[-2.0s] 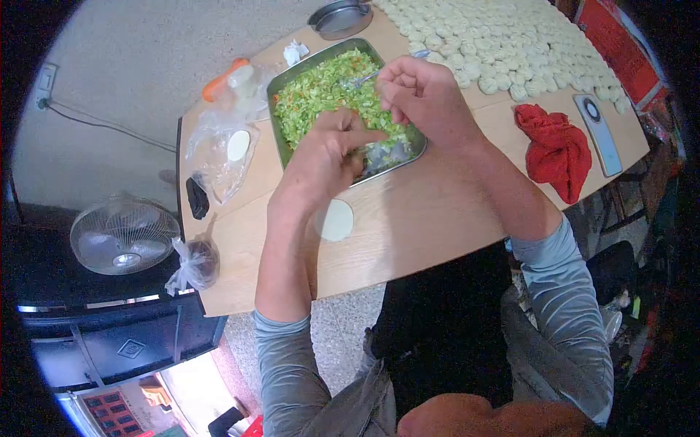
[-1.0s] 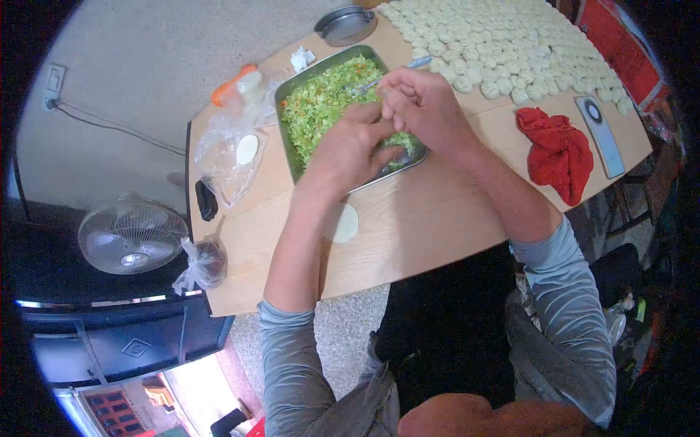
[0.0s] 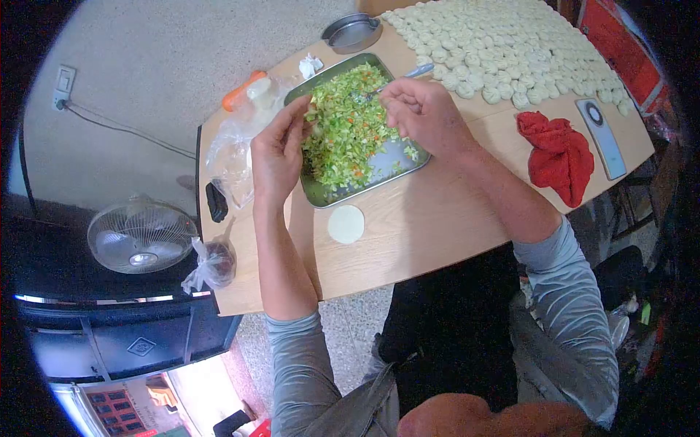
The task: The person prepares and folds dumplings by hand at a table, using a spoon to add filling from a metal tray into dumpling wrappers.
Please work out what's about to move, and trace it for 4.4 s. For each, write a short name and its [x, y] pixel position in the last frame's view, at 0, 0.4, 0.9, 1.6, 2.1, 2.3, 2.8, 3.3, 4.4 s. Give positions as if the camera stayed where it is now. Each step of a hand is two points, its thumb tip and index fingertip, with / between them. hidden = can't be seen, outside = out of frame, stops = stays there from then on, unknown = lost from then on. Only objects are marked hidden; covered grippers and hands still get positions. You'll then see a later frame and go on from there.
metal spoon: [392, 84] [392, 84] [392, 84] [392, 84] [392, 84] [392, 84] [403, 80] hidden [376, 88]
left hand: [302, 122]/[305, 100] [346, 174]/[352, 134] [321, 125]/[321, 114] [315, 131]/[314, 116] [343, 146]/[342, 127] [327, 131]/[336, 113] [325, 126]/[324, 115] [339, 123]/[332, 112] [290, 156]/[289, 143]
right hand: [388, 103]/[385, 105] [387, 105]/[386, 107] [385, 104]/[384, 107] [385, 105]/[385, 110] [389, 98]/[384, 94] [415, 74]/[418, 65] [431, 71]/[433, 83] [409, 85]/[399, 81] [404, 88]/[393, 85]

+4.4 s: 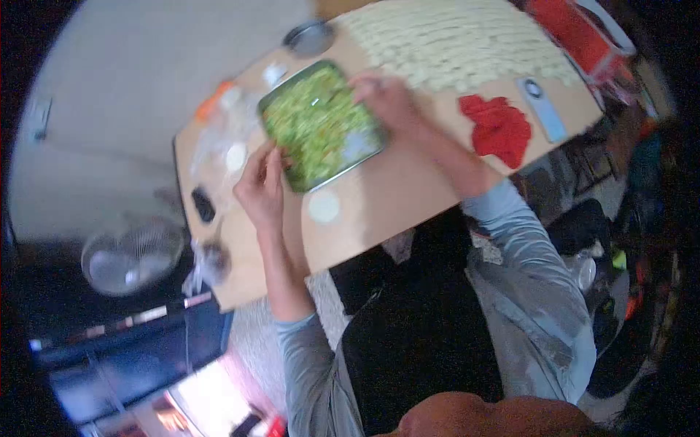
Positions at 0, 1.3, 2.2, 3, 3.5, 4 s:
round white dumpling wrapper: [324, 206] [281, 140] [281, 132] [290, 130] [310, 129] [312, 127]
metal spoon: [337, 92] [346, 116] [349, 129] [350, 94] [334, 131] [337, 107]
left hand: [275, 155]/[272, 145] [277, 148]/[265, 136] [274, 130]/[279, 119] [276, 129]/[288, 119] [293, 131]/[302, 119] [295, 129]/[304, 117]
right hand: [360, 90]/[351, 89] [356, 86]/[352, 103] [353, 92]/[354, 105] [366, 74]/[360, 83] [345, 125]/[340, 121] [356, 105]/[351, 102]

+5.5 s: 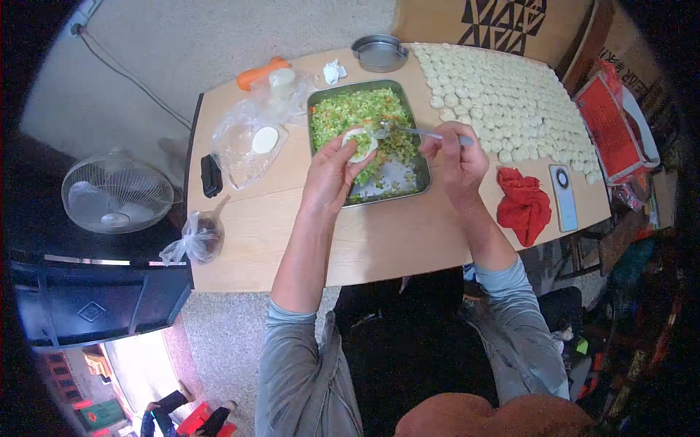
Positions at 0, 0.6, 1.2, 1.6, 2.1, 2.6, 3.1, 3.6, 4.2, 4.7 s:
round white dumpling wrapper: [360, 144] [361, 144] [365, 148] [361, 144] [359, 143] [360, 145] [362, 144] [372, 149] [380, 155] [383, 157]
metal spoon: [413, 132] [410, 138] [409, 136] [417, 125] [412, 140] [405, 149] [411, 119] [417, 118] stops
left hand: [353, 140]/[362, 129] [351, 140]/[363, 131] [356, 142]/[368, 131] [360, 142]/[364, 129] [357, 141]/[361, 128] [354, 142]/[363, 130] [371, 151]/[366, 128] [358, 139]/[373, 133] [368, 144]/[384, 139] [374, 145]/[388, 138]
right hand: [444, 133]/[436, 130] [443, 134]/[434, 133] [445, 132]/[434, 130] [454, 134]/[443, 128] [429, 156]/[424, 148] [429, 147]/[422, 141] [442, 116]/[429, 124] [429, 126]/[430, 122] [399, 154]/[400, 146] [404, 149]/[404, 140]

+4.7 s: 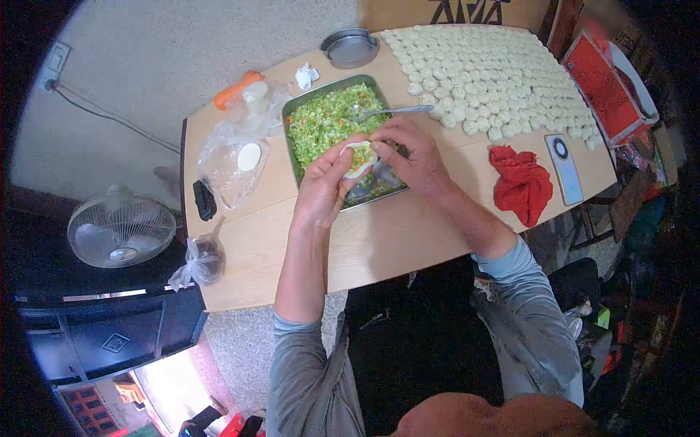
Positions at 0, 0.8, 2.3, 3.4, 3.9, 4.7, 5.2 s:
round white dumpling wrapper: [359, 158] [356, 158] [359, 164] [360, 159] [355, 167] [355, 165] [353, 174]
left hand: [347, 148]/[363, 138] [357, 154]/[367, 150] [356, 158]/[368, 154] [361, 157]/[368, 144] [361, 167]/[370, 161] [359, 162]/[370, 155] [358, 174]/[365, 170]
right hand: [379, 147]/[379, 137] [373, 156]/[375, 149] [375, 157]/[374, 152] [375, 155]/[374, 147] [370, 164]/[364, 152] [370, 164]/[368, 157] [370, 173]/[363, 163]

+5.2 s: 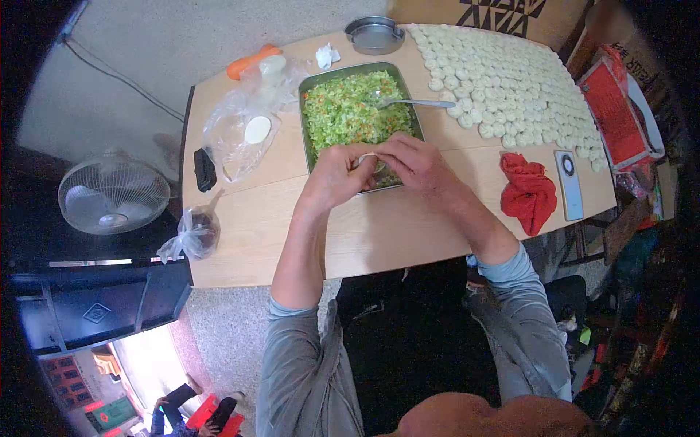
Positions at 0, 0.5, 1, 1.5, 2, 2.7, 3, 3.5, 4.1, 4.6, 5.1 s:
round white dumpling wrapper: [369, 160] [378, 145] [375, 154] [380, 147] [375, 153] [387, 140] [385, 141] [387, 144] [389, 143] [387, 142] [386, 151]
left hand: [374, 160]/[380, 157] [378, 145]/[387, 134] [375, 154]/[387, 144] [378, 147]/[389, 135] [379, 153]/[389, 145] [375, 140]/[385, 131] [374, 141]/[382, 135] [380, 144]/[388, 139] [385, 145]/[391, 136] [384, 141]/[395, 140] [386, 151]/[396, 154]
right hand: [386, 160]/[380, 150] [391, 147]/[392, 139] [389, 154]/[384, 145] [391, 149]/[388, 135] [389, 153]/[386, 142] [398, 141]/[397, 138] [395, 143]/[393, 138] [394, 148]/[395, 143] [395, 143]/[397, 140] [396, 144]/[396, 142] [395, 153]/[393, 149]

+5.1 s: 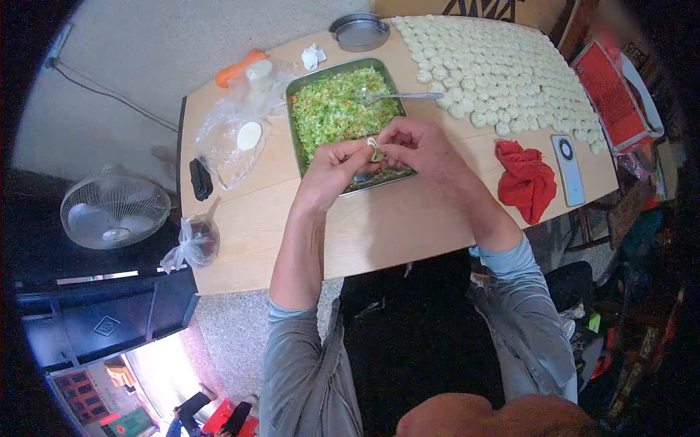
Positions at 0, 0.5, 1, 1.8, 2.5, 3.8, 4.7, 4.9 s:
left hand: [374, 148]/[385, 151] [372, 158]/[383, 159] [370, 144]/[373, 127] [373, 146]/[373, 136] [371, 151]/[375, 143] [367, 144]/[370, 135] [369, 154]/[374, 137] [370, 154]/[375, 141]

